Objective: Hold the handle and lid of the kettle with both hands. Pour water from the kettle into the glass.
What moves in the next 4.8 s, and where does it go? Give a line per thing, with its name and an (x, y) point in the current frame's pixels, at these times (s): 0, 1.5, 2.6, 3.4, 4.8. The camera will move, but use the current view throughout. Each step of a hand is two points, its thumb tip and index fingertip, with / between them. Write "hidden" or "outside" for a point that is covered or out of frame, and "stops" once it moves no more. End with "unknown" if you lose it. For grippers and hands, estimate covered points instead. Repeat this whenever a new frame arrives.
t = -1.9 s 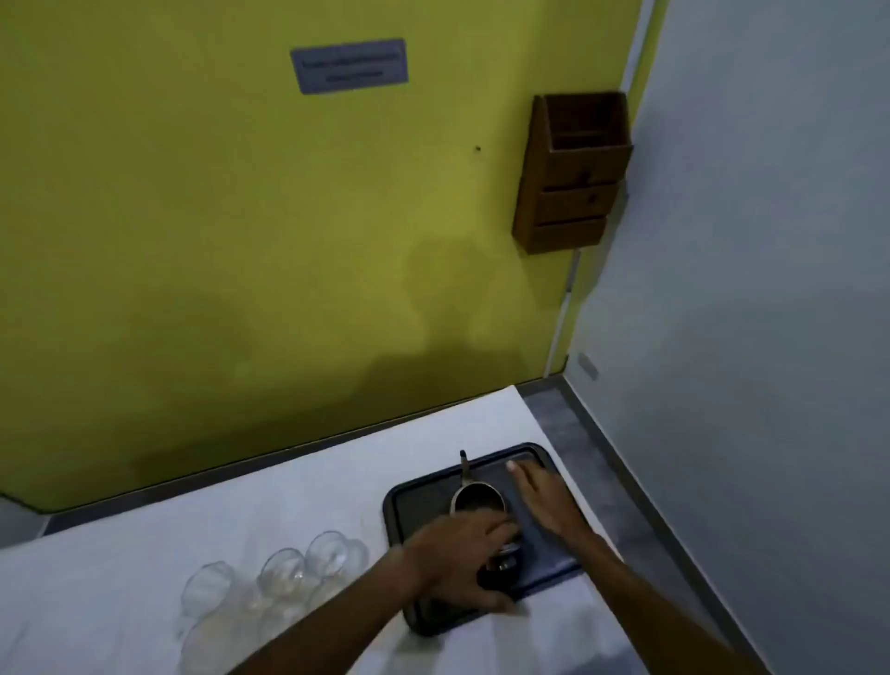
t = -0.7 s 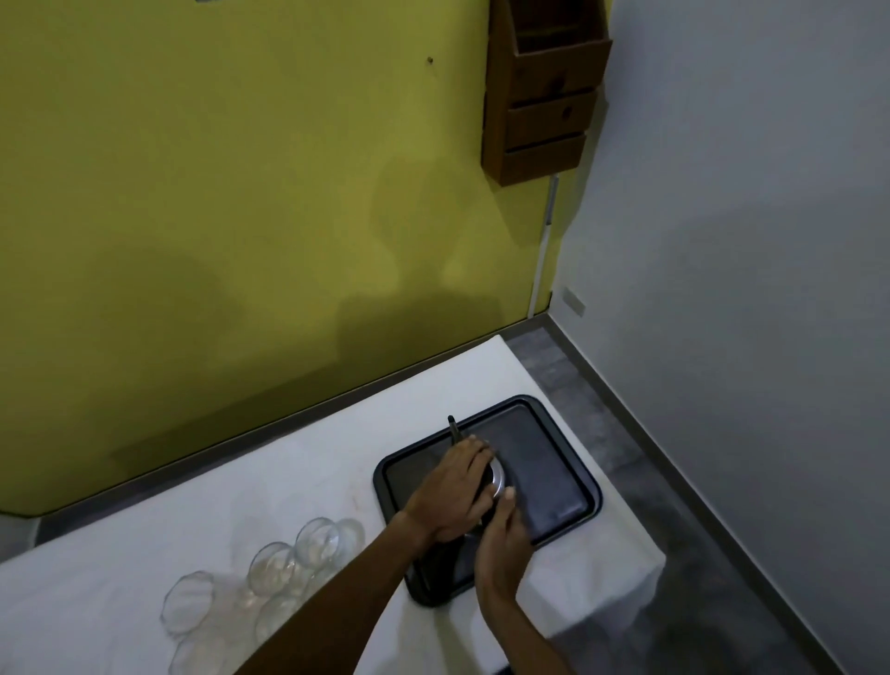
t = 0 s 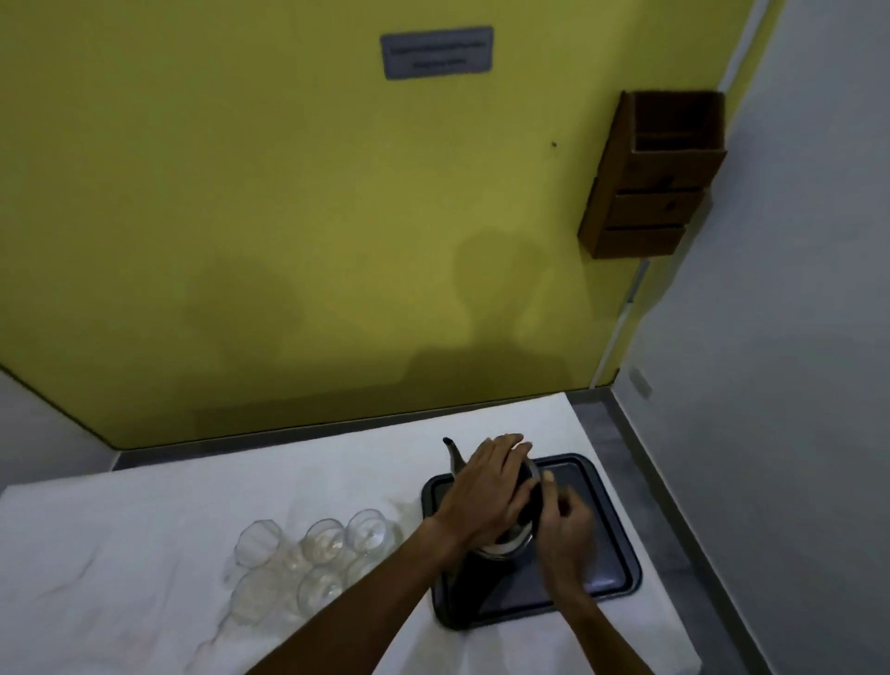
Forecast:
steel kettle with black handle: (503, 512) (458, 544) (470, 536) stops
left hand: (532, 474)/(527, 443) (450, 493)/(444, 478) (450, 491)/(453, 485) stops
right hand: (548, 477)/(535, 505) (468, 481)/(486, 512) (472, 475)/(499, 501) stops

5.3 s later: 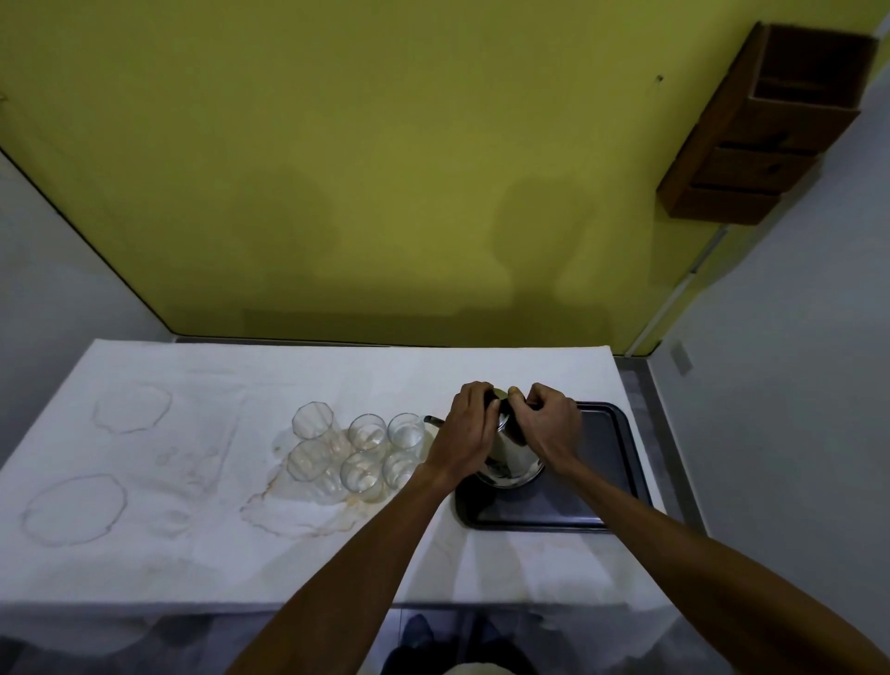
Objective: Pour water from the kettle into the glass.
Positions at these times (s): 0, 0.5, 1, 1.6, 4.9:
steel kettle with black handle: (506, 444) (500, 446) (495, 448) (502, 473) (511, 473)
left hand: (492, 399)/(495, 397) (499, 401)/(498, 399) (506, 402)/(499, 396) (489, 432)/(490, 419) unknown
right hand: (513, 390)/(538, 417) (518, 399)/(539, 426) (523, 395)/(538, 426) (511, 419)/(532, 443) (515, 417)/(538, 440)

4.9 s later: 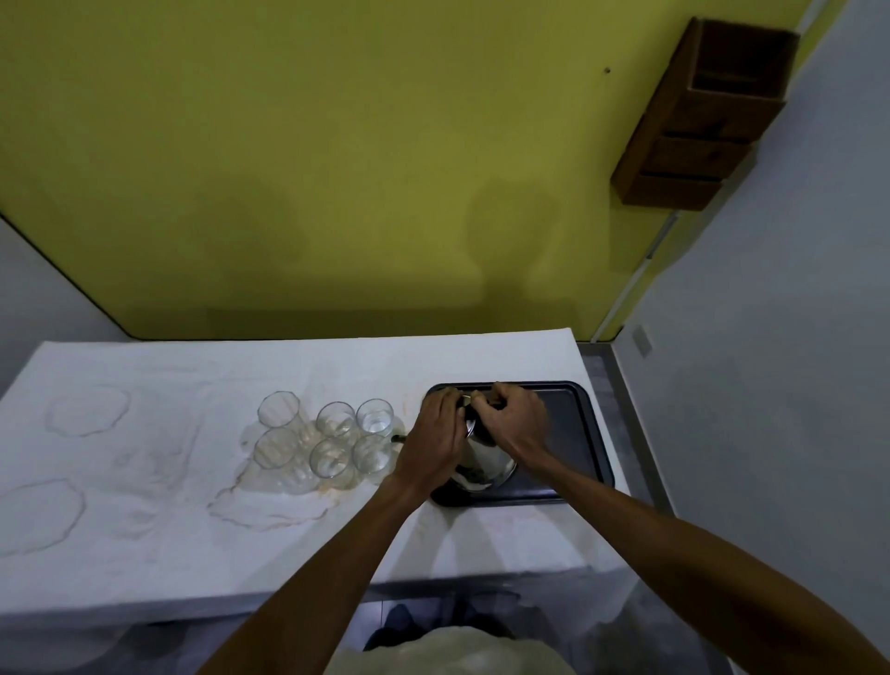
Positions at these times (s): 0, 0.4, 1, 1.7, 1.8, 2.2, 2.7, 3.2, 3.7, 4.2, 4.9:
steel kettle with black handle: (476, 447) (474, 447) (475, 448) (442, 430) (437, 429) (429, 434) (436, 437) (432, 436) (437, 436) (433, 435) (427, 437)
right hand: (477, 393)/(500, 414) (475, 393)/(500, 414) (479, 396)/(504, 417) (448, 373)/(477, 396) (438, 372)/(465, 397) (420, 376)/(452, 397) (429, 381)/(460, 400) (425, 378)/(456, 398) (430, 375)/(461, 396) (426, 374)/(457, 395) (421, 377)/(452, 398)

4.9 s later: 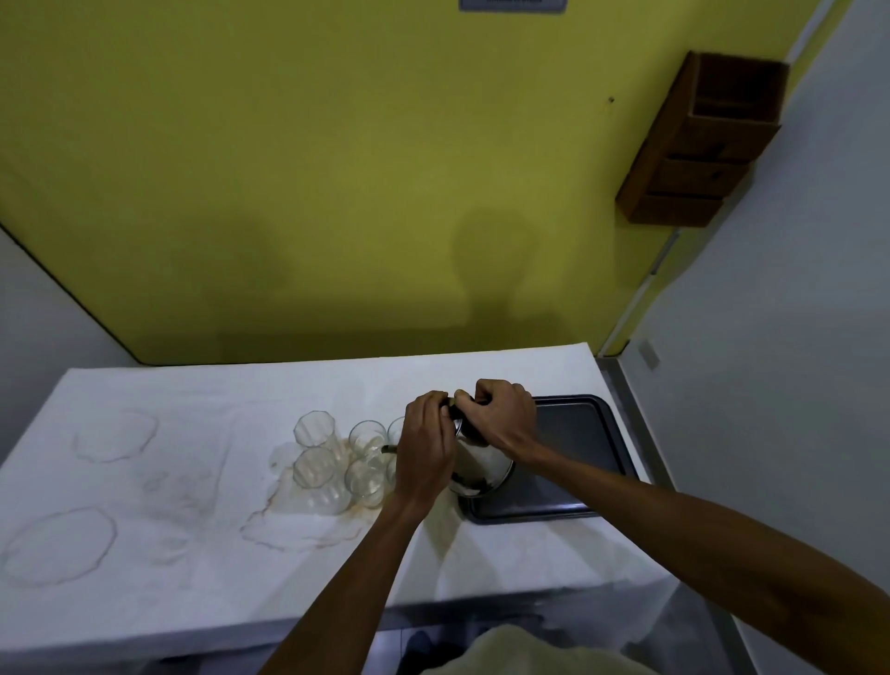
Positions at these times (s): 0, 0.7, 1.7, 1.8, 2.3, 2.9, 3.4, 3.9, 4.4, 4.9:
steel kettle with black handle: (470, 451) (474, 456) (468, 400) (468, 403) (469, 410) (470, 413) (476, 419) (479, 417) stops
left hand: (443, 406)/(451, 399) (453, 412)/(459, 406) (458, 346)/(457, 345) (454, 351)/(454, 354) (441, 360)/(450, 364) stops
right hand: (461, 392)/(492, 412) (468, 400)/(500, 422) (477, 340)/(502, 369) (474, 343)/(499, 372) (462, 349)/(485, 375) (463, 351)/(485, 377) (469, 357)/(493, 382) (472, 356)/(494, 380) (472, 353)/(494, 377) (467, 350)/(492, 375)

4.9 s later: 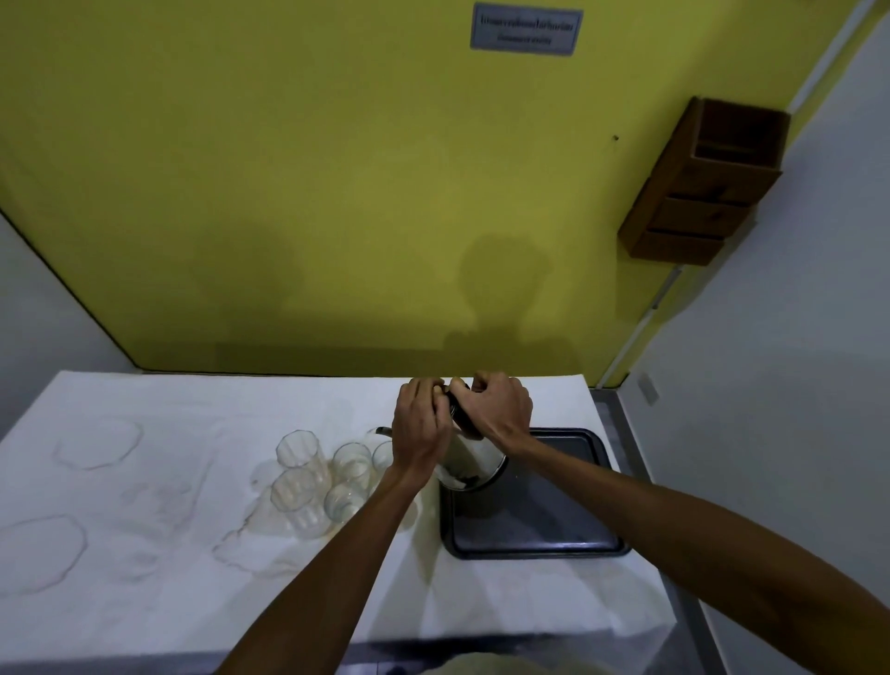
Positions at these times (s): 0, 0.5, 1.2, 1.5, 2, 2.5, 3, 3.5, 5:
steel kettle with black handle: (463, 441) (459, 443) (456, 443) (457, 447) (454, 453) (436, 435) (411, 427) (398, 427) (409, 419)
left hand: (433, 390)/(442, 394) (429, 390)/(439, 395) (426, 390)/(435, 393) (425, 394)/(435, 398) (435, 399)/(442, 404) (440, 376)/(440, 382) (392, 367)/(396, 376) (367, 369)/(376, 377) (368, 362)/(379, 375)
right hand: (455, 378)/(479, 405) (451, 381)/(473, 405) (449, 381)/(472, 405) (449, 385)/(473, 409) (460, 394)/(483, 424) (463, 379)/(485, 412) (417, 360)/(439, 389) (390, 359)/(418, 384) (395, 353)/(423, 375)

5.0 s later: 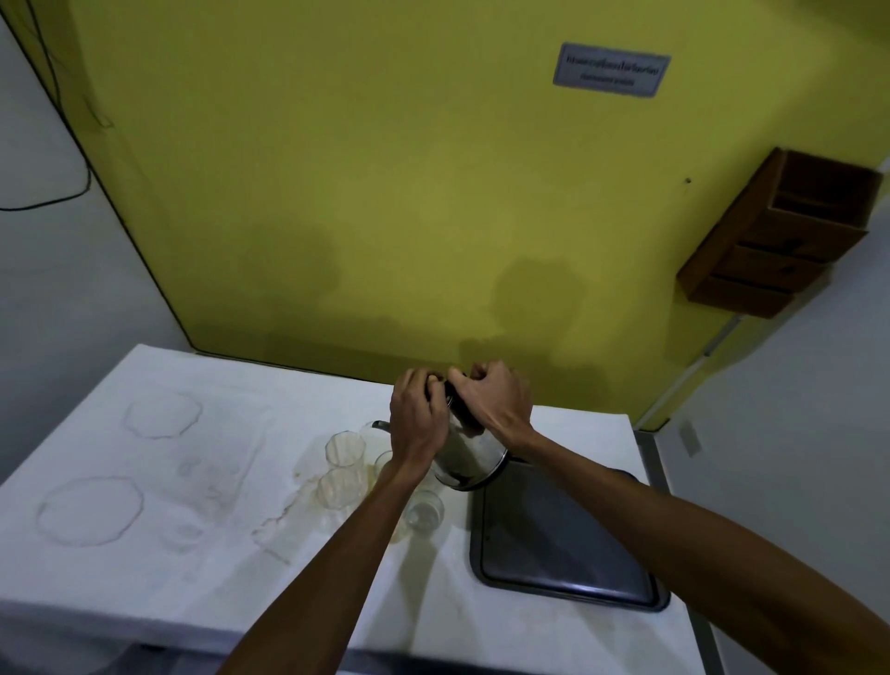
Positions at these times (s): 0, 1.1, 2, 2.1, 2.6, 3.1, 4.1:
steel kettle with black handle: (462, 437) (457, 433) (465, 431) (465, 431) (468, 430) (467, 425) (461, 417)
left hand: (430, 377)/(437, 390) (421, 373)/(431, 384) (426, 370)/(439, 379) (427, 370)/(439, 380) (428, 369)/(440, 377) (425, 367)/(438, 371) (416, 360)/(430, 365)
right hand: (456, 371)/(481, 396) (445, 367)/(476, 386) (449, 361)/(477, 385) (449, 362)/(479, 385) (450, 360)/(479, 384) (446, 358)/(476, 378) (436, 347)/(462, 369)

